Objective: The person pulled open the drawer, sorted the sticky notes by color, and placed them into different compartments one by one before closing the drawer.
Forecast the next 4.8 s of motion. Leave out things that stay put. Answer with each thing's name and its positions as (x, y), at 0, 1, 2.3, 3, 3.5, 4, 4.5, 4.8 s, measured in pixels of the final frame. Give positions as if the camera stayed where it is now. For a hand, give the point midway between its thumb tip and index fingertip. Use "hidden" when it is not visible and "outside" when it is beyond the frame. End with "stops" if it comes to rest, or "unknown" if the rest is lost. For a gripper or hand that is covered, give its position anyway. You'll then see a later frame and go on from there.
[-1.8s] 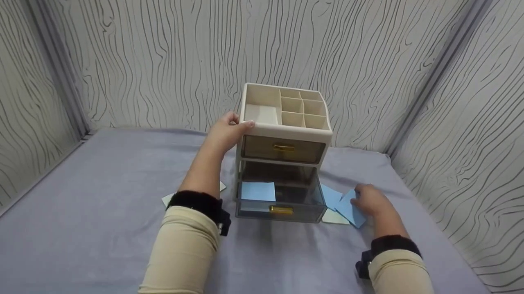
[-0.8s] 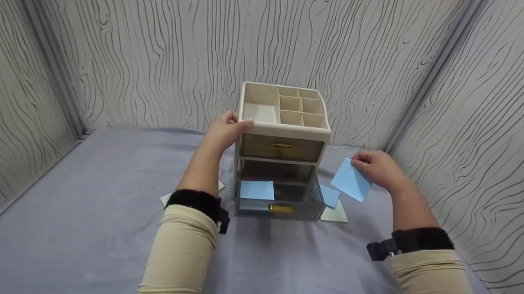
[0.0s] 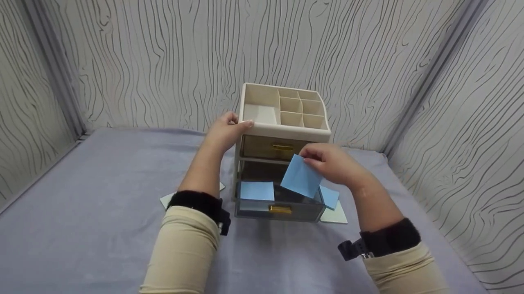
blue sticky note pad: (301, 176) (293, 196) (295, 201) stops
right hand: (309, 169) (301, 197) (306, 179) (332, 190) (329, 198) (333, 201) (339, 198) (348, 187)

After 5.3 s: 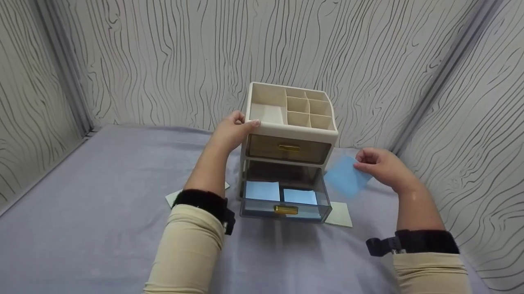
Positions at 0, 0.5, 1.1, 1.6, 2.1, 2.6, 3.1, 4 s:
blue sticky note pad: (347, 176) (325, 171) (305, 190) (305, 197) (299, 198) (296, 194) stops
right hand: (361, 172) (337, 168) (307, 186) (307, 194) (306, 198) (297, 191) (293, 212) (289, 213)

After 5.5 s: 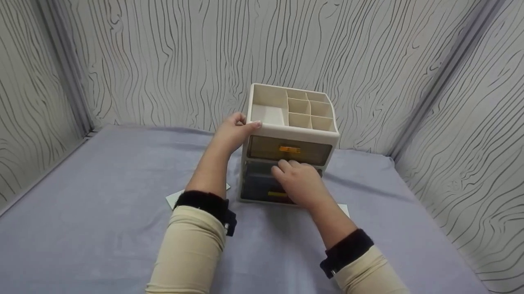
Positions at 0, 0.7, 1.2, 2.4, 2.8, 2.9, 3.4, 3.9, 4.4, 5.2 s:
translucent gray drawer with gold handle: (273, 193) (273, 193) (274, 193) (276, 204) (278, 211) (278, 213) (278, 220) stops
right hand: (286, 181) (287, 178) (283, 198) (288, 215) (290, 222) (290, 224) (293, 237) (290, 242) (313, 223) (335, 215)

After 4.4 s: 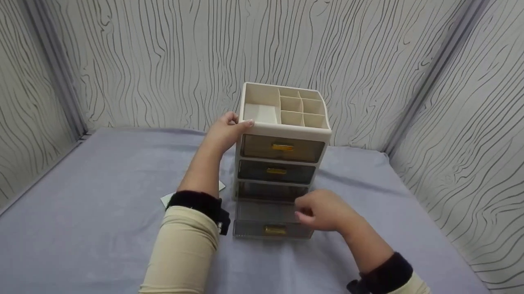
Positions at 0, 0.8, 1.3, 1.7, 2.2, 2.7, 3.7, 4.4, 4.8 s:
pale green sticky note pad: (331, 211) (331, 211) (329, 210) (334, 214) (336, 213) (328, 200) (292, 209) (290, 214) (289, 215)
right hand: (308, 220) (330, 211) (331, 213) (338, 212) (343, 210) (335, 195) (292, 204) (294, 212) (294, 212)

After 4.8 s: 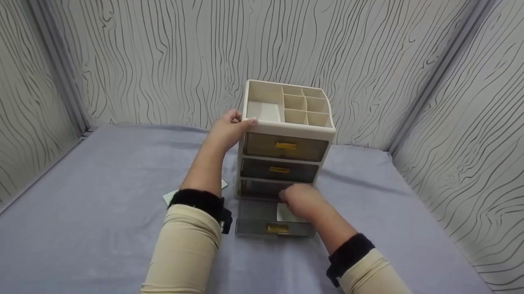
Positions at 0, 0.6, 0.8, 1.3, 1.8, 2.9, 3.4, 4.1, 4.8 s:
left hand: (256, 129) (256, 130) (256, 130) (256, 130) (255, 129) (254, 133) (238, 165) (211, 221) (208, 218)
right hand: (296, 211) (297, 213) (293, 198) (331, 136) stops

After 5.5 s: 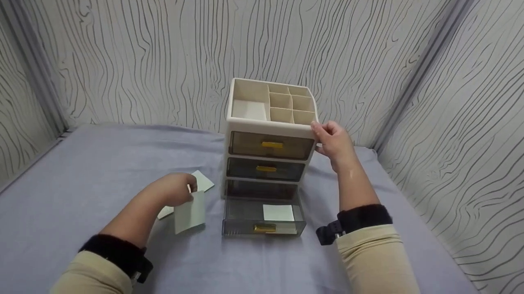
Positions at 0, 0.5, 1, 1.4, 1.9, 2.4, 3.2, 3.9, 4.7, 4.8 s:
pale green sticky note pad: (190, 212) (225, 188) (271, 199) (282, 207) (285, 212) (283, 214) stops
left hand: (198, 204) (229, 182) (273, 192) (281, 204) (284, 207) (280, 214) (278, 208) (217, 180) (178, 208) (179, 206)

